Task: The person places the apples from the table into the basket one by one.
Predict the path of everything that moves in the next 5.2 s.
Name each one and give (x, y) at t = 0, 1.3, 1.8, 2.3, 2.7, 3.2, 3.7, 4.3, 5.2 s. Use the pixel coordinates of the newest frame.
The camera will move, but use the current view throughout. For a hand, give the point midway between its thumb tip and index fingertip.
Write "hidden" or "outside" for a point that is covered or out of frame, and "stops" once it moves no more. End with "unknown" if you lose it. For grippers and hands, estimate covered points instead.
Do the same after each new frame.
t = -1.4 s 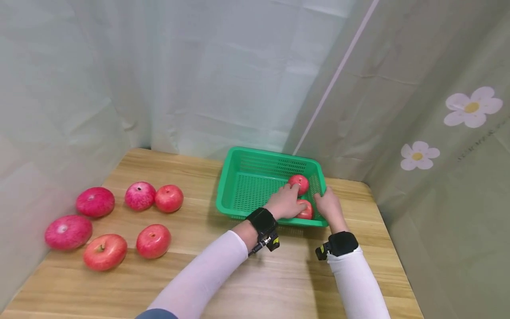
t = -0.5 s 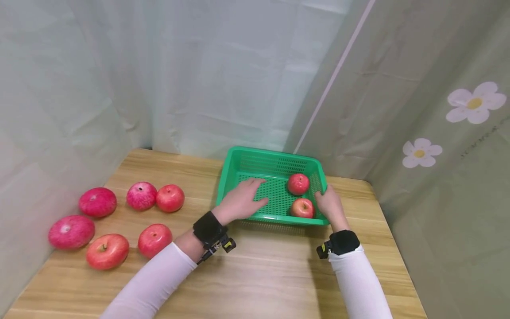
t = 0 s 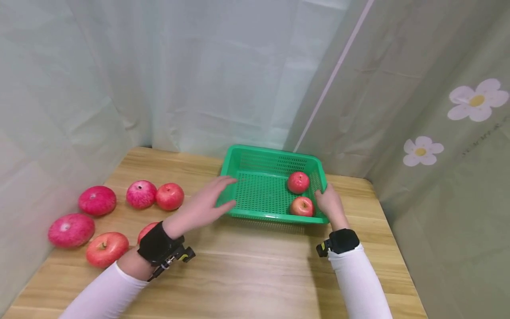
red apple: (148, 233) (148, 233) (158, 239) (157, 239) (159, 238) (159, 238) (159, 238) (158, 238) (179, 218)
left hand: (227, 192) (163, 237) (161, 247) (160, 245) (160, 245) (160, 245) (160, 246) (159, 245) (180, 219)

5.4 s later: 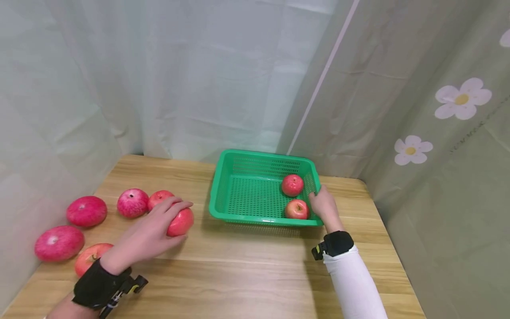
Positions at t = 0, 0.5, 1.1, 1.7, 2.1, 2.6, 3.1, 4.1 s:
red apple: (178, 221) (198, 210) (220, 203) (249, 198) (260, 195) (271, 193) (279, 192) (281, 196)
left hand: (179, 221) (199, 211) (221, 206) (248, 203) (258, 202) (268, 199) (272, 196) (276, 196)

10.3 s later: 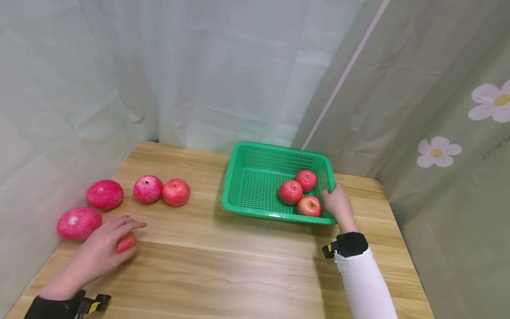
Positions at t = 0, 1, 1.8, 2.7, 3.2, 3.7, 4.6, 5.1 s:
red-orange apple: (122, 243) (121, 245) (122, 245) (124, 242) (134, 233) (149, 221) (212, 204) (233, 204)
left hand: (133, 239) (127, 249) (127, 250) (129, 244) (136, 233) (151, 222) (212, 213) (232, 213)

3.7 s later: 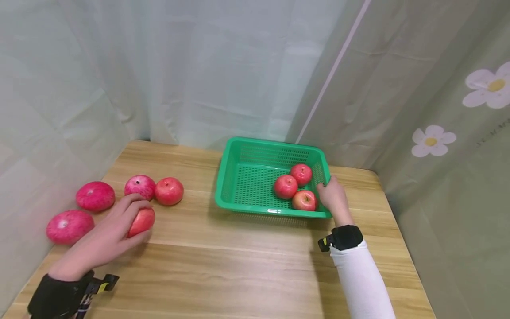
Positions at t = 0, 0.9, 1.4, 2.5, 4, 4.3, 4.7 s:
red-orange apple: (139, 222) (202, 202) (223, 201) (269, 191) (279, 196) stops
left hand: (143, 222) (205, 211) (225, 210) (268, 195) (274, 201) stops

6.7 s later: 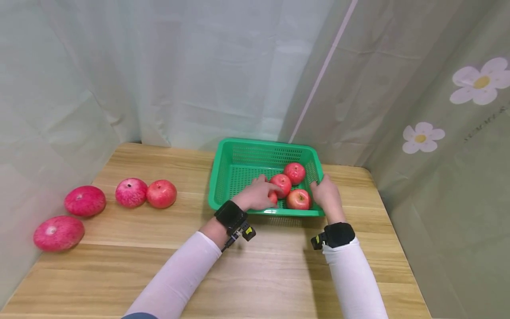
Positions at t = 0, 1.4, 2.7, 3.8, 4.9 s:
left hand: (272, 201) (251, 188) (190, 178) (168, 184) (169, 193)

